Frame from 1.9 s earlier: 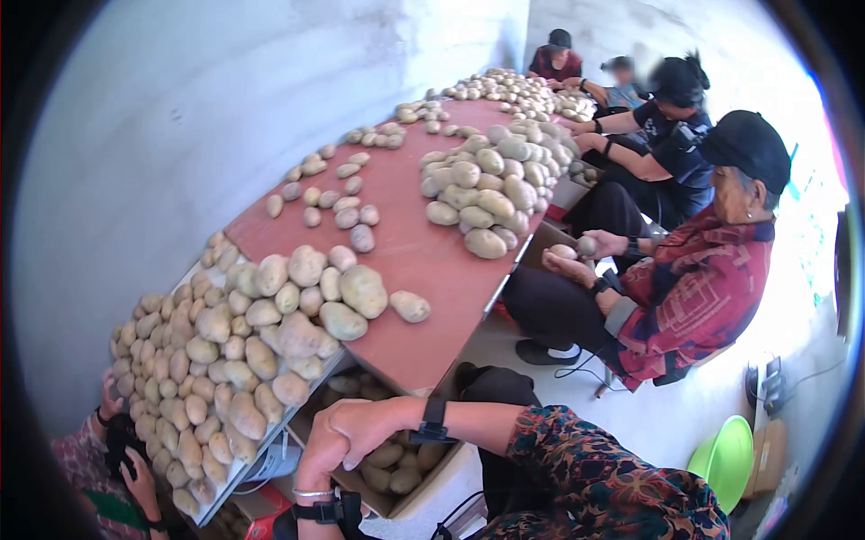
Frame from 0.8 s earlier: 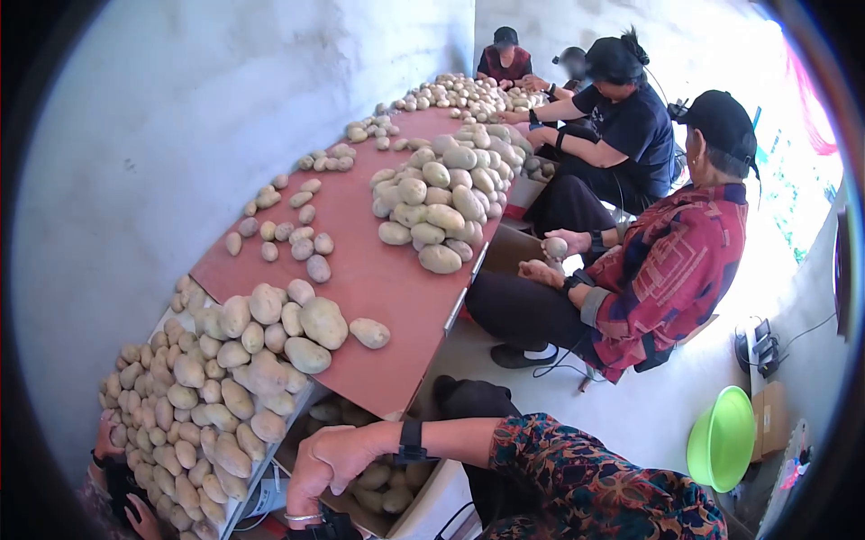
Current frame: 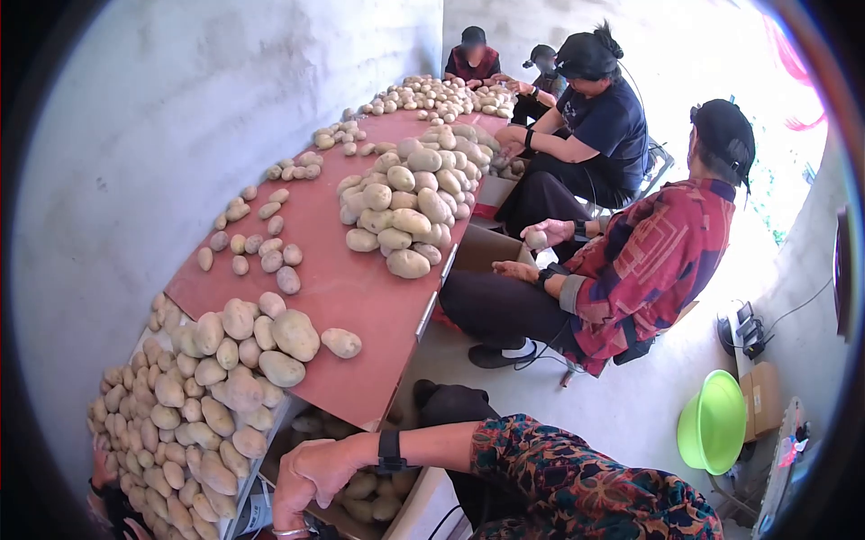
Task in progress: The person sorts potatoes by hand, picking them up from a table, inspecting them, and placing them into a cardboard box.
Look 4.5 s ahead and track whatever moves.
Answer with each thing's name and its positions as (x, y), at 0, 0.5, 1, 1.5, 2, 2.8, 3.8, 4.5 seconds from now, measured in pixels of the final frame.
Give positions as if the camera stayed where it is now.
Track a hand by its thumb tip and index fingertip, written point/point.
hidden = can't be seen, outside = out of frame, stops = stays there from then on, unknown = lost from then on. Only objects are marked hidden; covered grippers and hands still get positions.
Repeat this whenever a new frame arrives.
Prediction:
tan oblong potato: (218, 474) (218, 474) (218, 474) (218, 474) (209, 476) (203, 507) hidden hidden
right hand: (335, 498)/(306, 502) (330, 506)/(313, 496) (326, 505)/(311, 495) (351, 491)/(330, 471) (352, 486)/(337, 467) (343, 477)/(337, 458) (338, 469)/(333, 450) (336, 474)/(330, 458)

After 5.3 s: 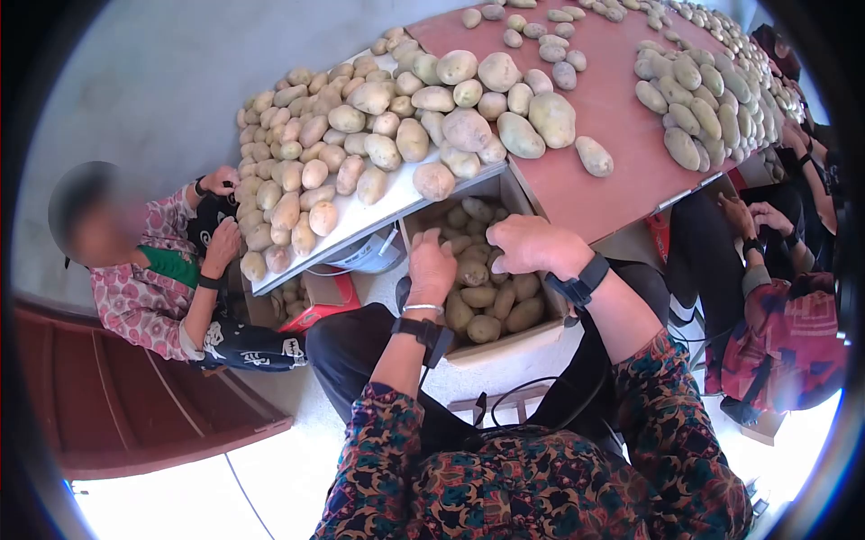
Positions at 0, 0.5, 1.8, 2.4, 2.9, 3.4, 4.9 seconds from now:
large pinkish potato: (466, 130) (466, 130) (466, 130) (466, 130) (466, 130) (473, 123) (442, 242)
left hand: (445, 248)/(432, 229) (454, 205)/(444, 172) (257, 210)/(218, 208) (301, 216)/(249, 211) (340, 194)/(315, 179) (488, 138)/(462, 108) (443, 249)/(449, 230)
right hand: (502, 267)/(509, 249) (506, 272)/(511, 253) (505, 274)/(510, 258) (504, 278)/(509, 259) (508, 275)/(512, 263) (517, 266)/(518, 259) (530, 246)/(534, 229)

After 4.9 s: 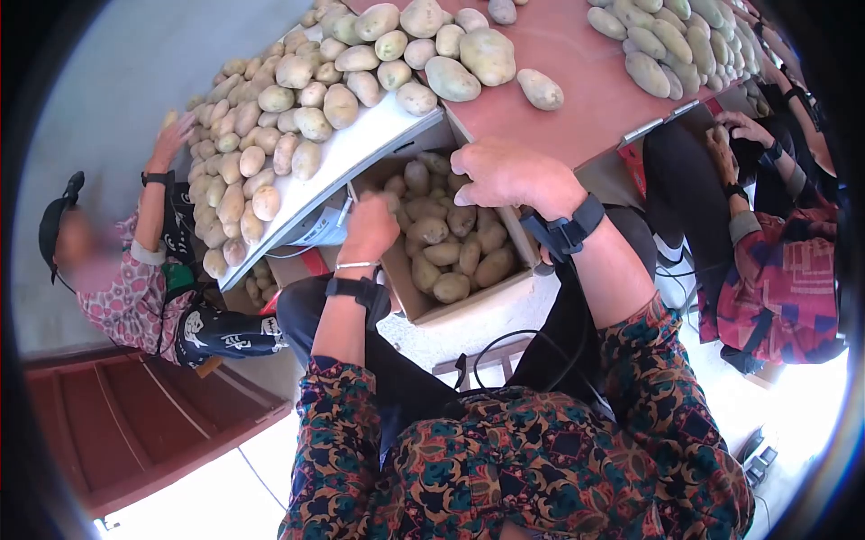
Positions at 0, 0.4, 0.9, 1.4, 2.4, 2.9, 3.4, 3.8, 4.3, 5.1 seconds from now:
pale yellow oval potato: (416, 99) (416, 99) (425, 159) hidden hidden hidden hidden hidden hidden hidden
pale tapered potato: (539, 89) (539, 89) (539, 89) (539, 89) (520, 118) (473, 231) hidden hidden hidden hidden
long greenish potato: (451, 78) (451, 78) (451, 78) (451, 78) (451, 78) (451, 78) (451, 78) (441, 78) (362, 122) hidden
left hand: (387, 212)/(391, 191) (415, 152)/(399, 130) (432, 166)/(417, 127) (438, 251)/(433, 215) (380, 229)/(379, 206) (337, 211)/(341, 195) (325, 203)/(329, 189) (329, 193)/(332, 181) (312, 171)/(315, 160) (309, 179)/(312, 165)
right hand: (466, 198)/(471, 177) (464, 202)/(470, 184) (467, 201)/(474, 182) (465, 201)/(473, 187) (518, 123)/(532, 114) (457, 227)/(483, 223) (471, 219)/(473, 204) (445, 97)/(447, 74) (327, 120)/(350, 115) (487, 113)/(499, 100)

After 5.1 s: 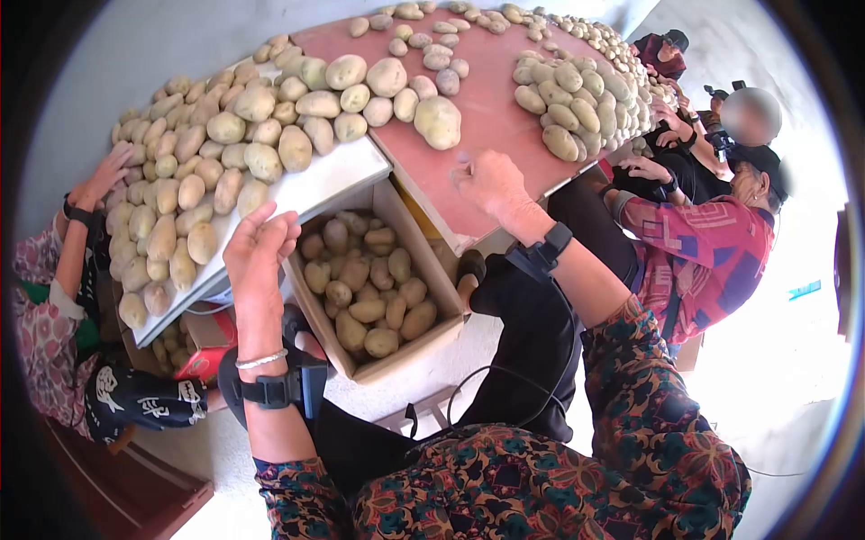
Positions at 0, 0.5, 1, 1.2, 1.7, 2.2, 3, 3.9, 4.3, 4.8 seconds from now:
very large yellowish potato: (437, 121) (440, 116) (454, 234) (408, 246) hidden hidden hidden hidden hidden hidden
large pale round potato: (387, 77) (387, 77) (387, 77) (387, 77) (387, 77) (387, 77) (407, 90) hidden hidden hidden
left hand: (279, 219)/(275, 205) (287, 225)/(281, 208) (278, 226)/(274, 210) (276, 228)/(272, 211) (283, 230)/(278, 214) (368, 227)/(362, 205) (313, 154)/(311, 149) (288, 147)/(284, 141) stops
right hand: (454, 173)/(461, 163) (431, 141)/(457, 94) (458, 220)/(443, 225) (416, 235)/(405, 243) (452, 307)/(459, 290) (453, 169)/(461, 164) (407, 85)/(418, 72) (428, 152)/(432, 135) (374, 90)/(388, 71) (332, 71)/(352, 58)

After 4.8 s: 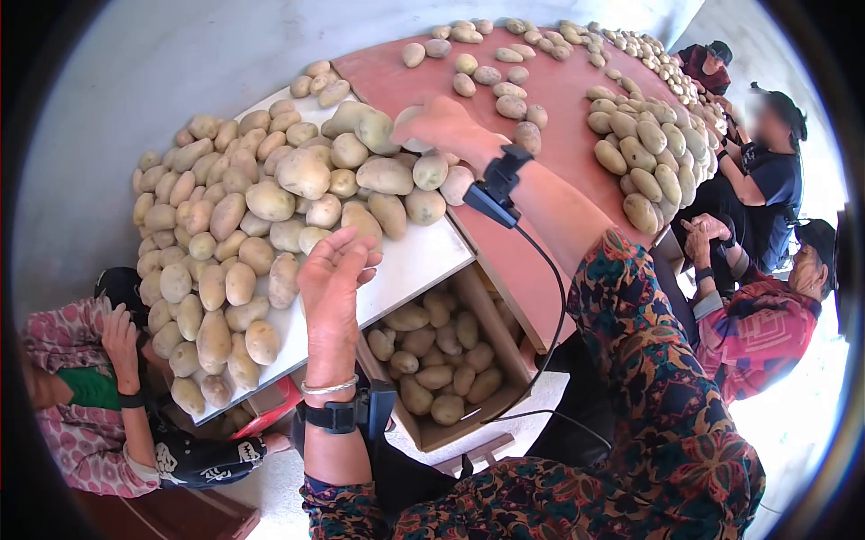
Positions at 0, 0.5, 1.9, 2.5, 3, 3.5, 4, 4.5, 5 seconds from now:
large pale oval potato: (412, 130) (466, 286) hidden hidden hidden hidden hidden hidden hidden
greenish oval potato: (377, 131) (377, 131) (375, 128) (418, 211) (442, 354) hidden hidden hidden hidden
pale oblong potato: (460, 134) (460, 134) (460, 134) (460, 134) (460, 134) (460, 134) (453, 131) (481, 220) (424, 344)
left hand: (361, 244)/(354, 230) (348, 242)/(351, 231) (329, 244)/(328, 230) (308, 239)/(313, 226) (309, 243)/(311, 229) (330, 237)/(329, 224) (333, 229)/(333, 218) (328, 229)/(328, 217) (325, 239)/(324, 225)
right hand: (397, 139)/(414, 115) (486, 301)/(436, 244) (384, 147)/(391, 111) (408, 233)/(410, 181) (451, 363)/(454, 330) (489, 187)/(489, 180) (448, 132)/(465, 134) (500, 202)/(466, 206) (477, 198)/(489, 164)

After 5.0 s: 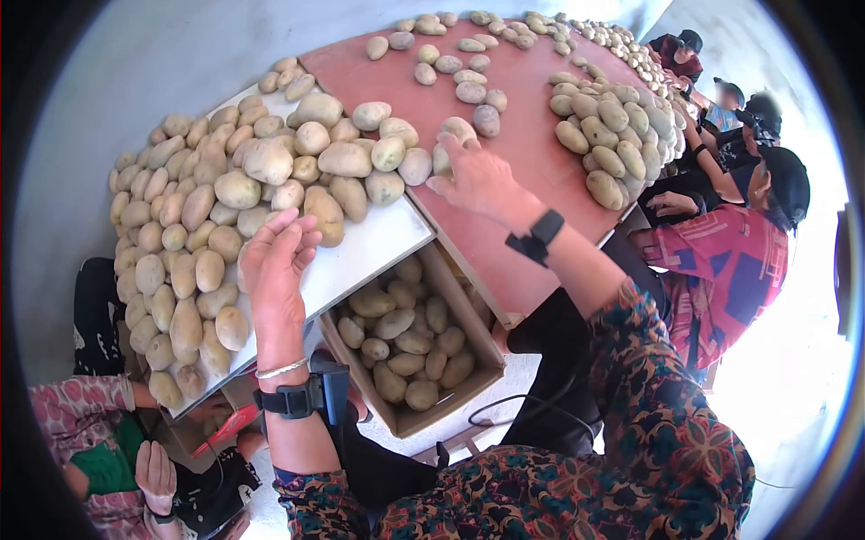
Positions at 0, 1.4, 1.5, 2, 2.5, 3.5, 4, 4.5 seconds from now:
left hand: (293, 223)/(292, 211) (310, 233)/(308, 224) (317, 233)/(314, 223) (288, 244)/(302, 235) (283, 242)/(299, 243) (311, 246)/(321, 245) stops
right hand: (440, 178)/(451, 145) (422, 360)/(406, 343) (421, 369)/(400, 352) (375, 381)/(368, 367) (369, 386)/(353, 374) (372, 382)/(350, 368) (368, 381)/(346, 368) (375, 380)/(354, 364)

